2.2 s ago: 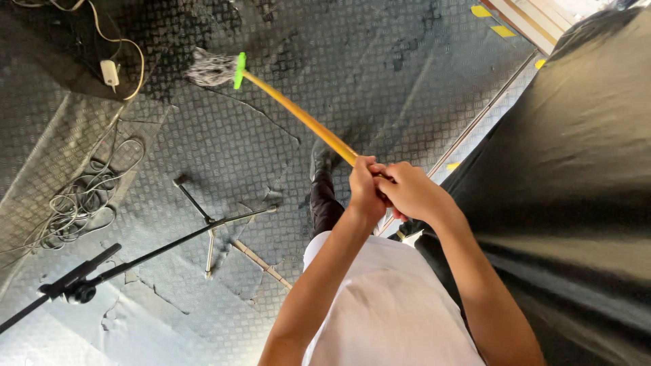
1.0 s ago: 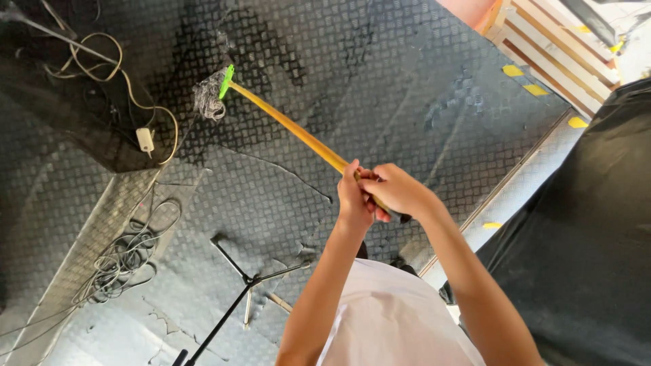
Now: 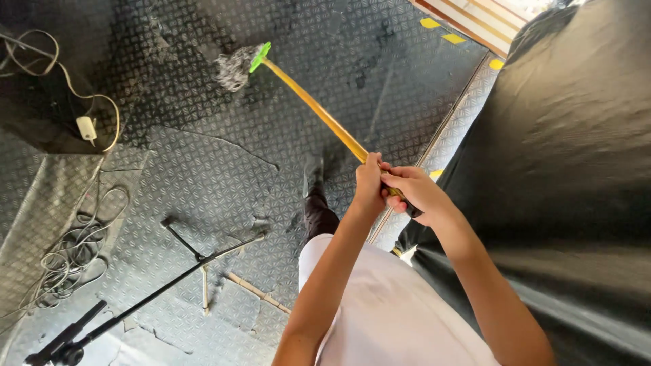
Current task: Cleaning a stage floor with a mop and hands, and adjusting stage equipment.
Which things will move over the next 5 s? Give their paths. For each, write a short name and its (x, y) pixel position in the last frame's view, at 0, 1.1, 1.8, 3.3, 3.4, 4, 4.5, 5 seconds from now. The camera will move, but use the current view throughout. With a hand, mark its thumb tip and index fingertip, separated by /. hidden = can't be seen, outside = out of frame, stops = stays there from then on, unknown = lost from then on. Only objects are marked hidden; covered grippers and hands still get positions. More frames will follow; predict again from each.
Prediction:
string mop with yellow handle and green head: (313, 105) outside outside outside outside outside outside outside
left hand: (377, 154)/(381, 163) outside outside/(273, 9) (252, 1)/(261, 12) outside outside (325, 6)/(324, 15) (365, 33)/(364, 47)
right hand: (382, 175)/(381, 183) outside outside/(268, 3) outside outside outside outside/(321, 6) (366, 35)/(366, 47)

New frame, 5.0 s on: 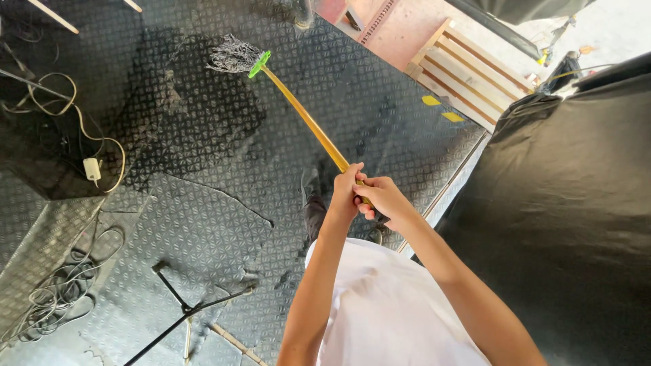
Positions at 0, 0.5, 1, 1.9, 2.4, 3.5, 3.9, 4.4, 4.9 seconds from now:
string mop with yellow handle and green head: (304, 115) (199, 4) outside (222, 58) (255, 73) outside (121, 105) (166, 245) outside
left hand: (358, 164)/(356, 177) (257, 67)/(264, 79) outside/(209, 9) (292, 106)/(301, 118) (321, 126)/(325, 136) (153, 63)/(163, 53) (184, 152)/(190, 149) (189, 295)/(195, 266) outside
right hand: (355, 185)/(355, 196) (251, 80)/(254, 87) outside/(189, 4) (291, 117)/(294, 127) (318, 139)/(317, 147) (114, 81)/(108, 67) (193, 197)/(166, 186) (230, 324)/(203, 329) outside

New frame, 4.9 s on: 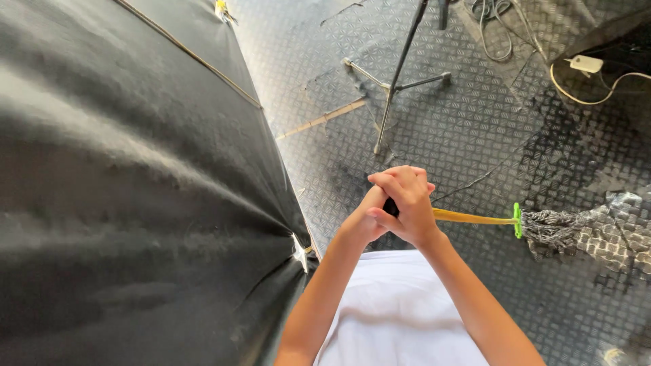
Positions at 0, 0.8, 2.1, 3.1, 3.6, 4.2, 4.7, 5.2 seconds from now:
string mop with yellow handle and green head: (470, 219) (455, 64) (377, 90) (281, 94) (394, 175) stops
left hand: (398, 170)/(420, 174) (399, 25)/(419, 34) (316, 101)/(325, 99) (264, 104)/(265, 104) (255, 81)/(256, 77) (250, 62)/(254, 58) (335, 27)/(344, 17) outside
right hand: (364, 212)/(372, 179) (372, 30)/(374, 25) (301, 74)/(304, 74) (263, 102)/(261, 100) (252, 79)/(250, 74) (244, 57)/(242, 46) (331, 16)/outside outside

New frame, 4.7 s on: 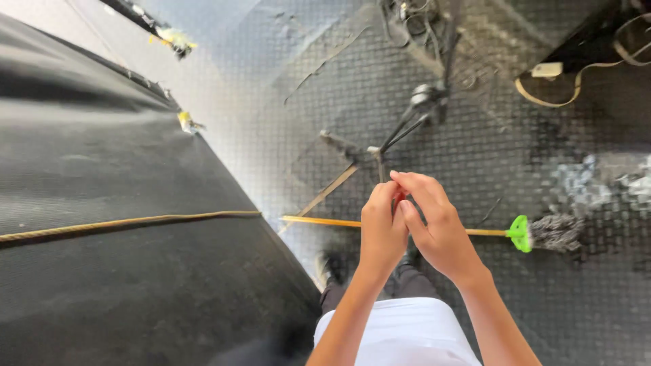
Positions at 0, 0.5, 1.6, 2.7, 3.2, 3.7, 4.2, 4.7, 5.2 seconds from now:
black tripod microphone stand: (412, 114) (412, 114) (379, 70) outside outside (549, 14) outside outside outside
left hand: (403, 200)/(407, 185) (503, 117)/(501, 103) outside outside outside outside outside outside outside
right hand: (408, 204)/(396, 178) (524, 114)/(512, 83) outside outside outside outside outside outside outside

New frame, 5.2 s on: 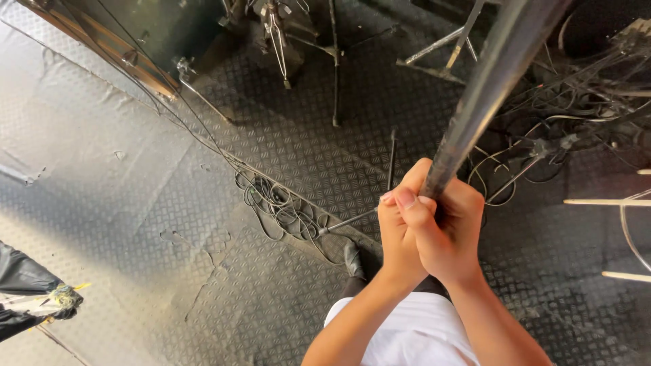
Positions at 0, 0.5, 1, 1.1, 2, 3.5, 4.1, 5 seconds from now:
black tripod microphone stand: (435, 185) (467, 101) (504, 71) (511, 62) (519, 18) hidden hidden hidden
left hand: (429, 198)/(427, 212) (462, 120)/(455, 146) (492, 96)/(494, 127) (502, 85)/(506, 99) (525, 27)/(498, 27) outside outside outside
right hand: (403, 194)/(401, 200) (451, 108)/(445, 123) (493, 70)/(481, 96) (504, 63)/(487, 92) (506, 28)/(498, 26) outside outside outside

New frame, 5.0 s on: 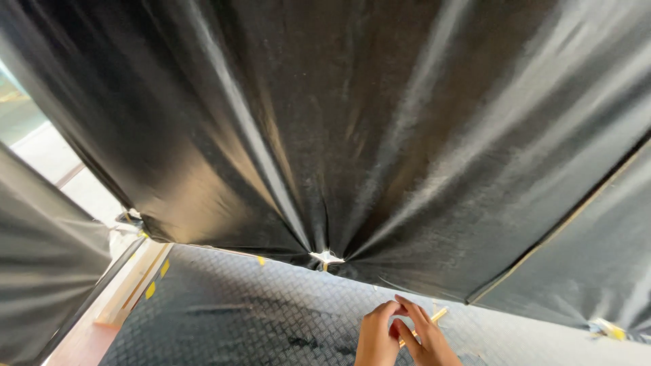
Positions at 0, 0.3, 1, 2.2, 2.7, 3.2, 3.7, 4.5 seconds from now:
left hand: (399, 324)/(403, 308) (432, 352)/(430, 327) outside/(474, 364) outside outside/(494, 359) (550, 357)/(553, 323) (512, 326)/(503, 297) (431, 330)/(422, 310)
right hand: (400, 323)/(399, 297) (424, 336)/(424, 312) outside/(469, 352) outside/(486, 359) outside/(498, 344) (548, 351)/(558, 312) (509, 317)/(504, 280) (431, 331)/(423, 305)

